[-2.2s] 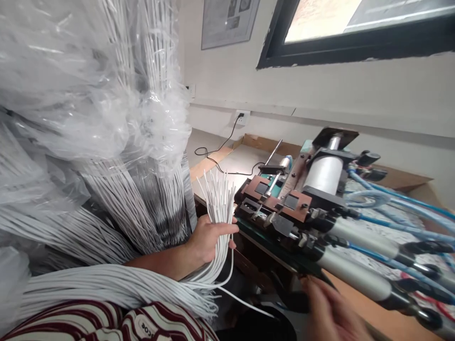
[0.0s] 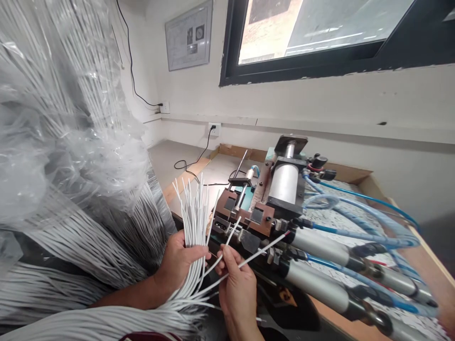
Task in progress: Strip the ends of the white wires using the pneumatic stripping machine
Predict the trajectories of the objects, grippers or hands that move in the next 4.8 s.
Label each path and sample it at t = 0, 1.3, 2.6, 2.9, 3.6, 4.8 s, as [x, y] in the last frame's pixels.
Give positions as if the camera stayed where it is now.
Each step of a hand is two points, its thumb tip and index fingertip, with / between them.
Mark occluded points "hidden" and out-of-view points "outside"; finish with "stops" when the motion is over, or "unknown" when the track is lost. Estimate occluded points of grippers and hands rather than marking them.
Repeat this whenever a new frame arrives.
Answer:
bunch of stripped white wires: [245, 262] [244, 265] [240, 253] [247, 268] [238, 254] [245, 274]
right hand: [224, 247]/[223, 248] [223, 250]/[220, 256] [219, 241]/[214, 242] [222, 249]/[219, 253] [219, 239]/[214, 240] [222, 256]/[219, 260]

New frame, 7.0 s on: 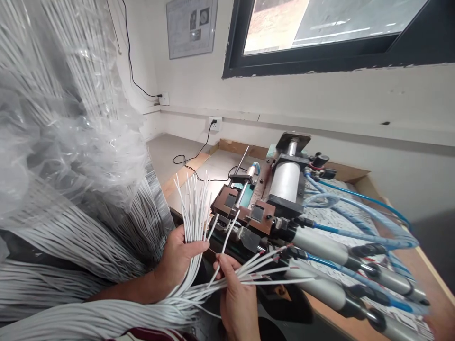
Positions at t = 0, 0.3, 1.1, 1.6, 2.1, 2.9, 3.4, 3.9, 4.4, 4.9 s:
bundle of white wires: [194, 241] [195, 239] [194, 238] [198, 240] [200, 223] [204, 235] [198, 234] [199, 231] [203, 221] [205, 242]
bunch of stripped white wires: [245, 273] [244, 271] [245, 272] [232, 269] [245, 263] [245, 260] [245, 264] [240, 267] [245, 258] [242, 257]
left hand: [208, 244]/[207, 234] [208, 243]/[206, 233] [209, 242]/[207, 233] [214, 245]/[210, 237] [214, 221]/[211, 218] [222, 241]/[216, 231] [212, 236]/[209, 233] [212, 232]/[209, 227] [215, 221]/[213, 221] [222, 248]/[218, 239]
right hand: [221, 256]/[218, 258] [220, 255]/[217, 261] [222, 256]/[218, 259] [208, 256]/[205, 252] [224, 243]/[221, 251] [223, 239]/[216, 236] [224, 248]/[224, 253] [215, 250]/[211, 250] [225, 241]/[224, 247] [224, 240]/[220, 238]

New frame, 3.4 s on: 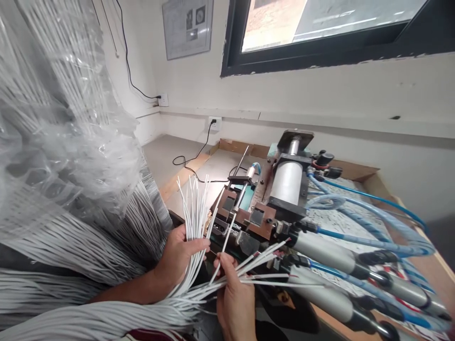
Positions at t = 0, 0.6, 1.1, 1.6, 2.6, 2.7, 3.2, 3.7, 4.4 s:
bundle of white wires: [195, 239] [195, 237] [200, 226] [201, 247] [193, 245] [193, 239] [200, 223] [202, 224] [196, 255]
bunch of stripped white wires: [244, 271] [238, 274] [244, 264] [240, 264] [237, 280] [239, 278] [246, 262] [243, 257] [243, 280]
left hand: [209, 241]/[206, 238] [209, 237]/[206, 232] [212, 226]/[210, 226] [219, 254]/[215, 245] [208, 245]/[206, 241] [206, 240]/[204, 239] [214, 223]/[212, 221] [215, 223]/[212, 222] [209, 259]/[208, 255]
right hand: [222, 254]/[222, 258] [213, 255]/[209, 255] [223, 247]/[222, 253] [221, 245]/[217, 243] [211, 265]/[209, 264] [217, 263]/[211, 266] [225, 246]/[225, 255] [223, 240]/[222, 248] [222, 261]/[221, 260]

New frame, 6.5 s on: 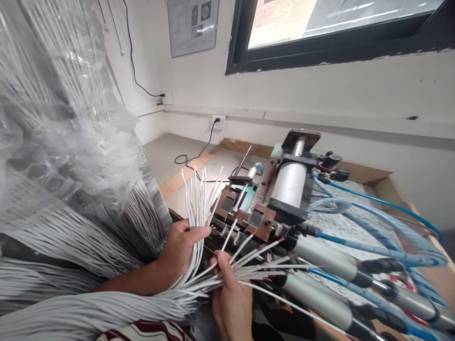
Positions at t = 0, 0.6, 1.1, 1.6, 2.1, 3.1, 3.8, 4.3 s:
bundle of white wires: [197, 228] [201, 219] [203, 235] [201, 234] [196, 251] [194, 250] [194, 237] [194, 239]
bunch of stripped white wires: [240, 271] [242, 258] [240, 272] [241, 270] [237, 273] [230, 284] [239, 271] [239, 274]
left hand: [211, 229]/[212, 228] [214, 221]/[214, 217] [218, 236]/[214, 240] [212, 233]/[212, 235] [214, 257]/[212, 256] [208, 252]/[204, 253] [207, 238]/[205, 241] [205, 237]/[204, 249]
right hand: [220, 252]/[221, 256] [220, 242]/[223, 245] [220, 254]/[215, 255] [218, 253]/[218, 255] [216, 256]/[214, 258] [206, 268]/[207, 264] [218, 253]/[219, 261] [221, 254]/[221, 257]

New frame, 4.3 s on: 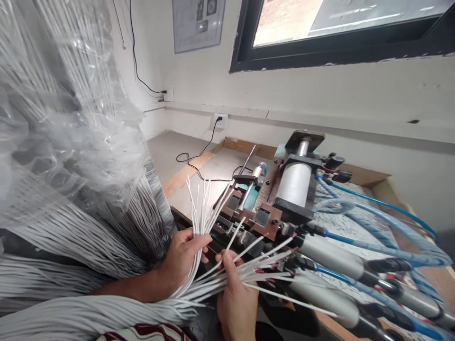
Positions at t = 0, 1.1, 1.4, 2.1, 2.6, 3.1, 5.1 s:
bundle of white wires: [198, 237] [200, 245] [198, 241] [204, 233] [202, 235] [200, 241] [199, 249]
bunch of stripped white wires: [244, 272] [245, 278] [240, 268] [248, 267] [242, 260] [239, 281] hidden
left hand: [210, 235]/[209, 247] [213, 247]/[209, 255] [213, 243]/[209, 246] [215, 230]/[213, 239] [217, 238]/[213, 239] [214, 241]/[212, 243] [216, 249]/[212, 251]
right hand: [226, 253]/[225, 255] [224, 260]/[223, 267] [219, 254]/[219, 252] [229, 250]/[231, 253] [218, 245]/[217, 242] [217, 269]/[216, 279] unknown

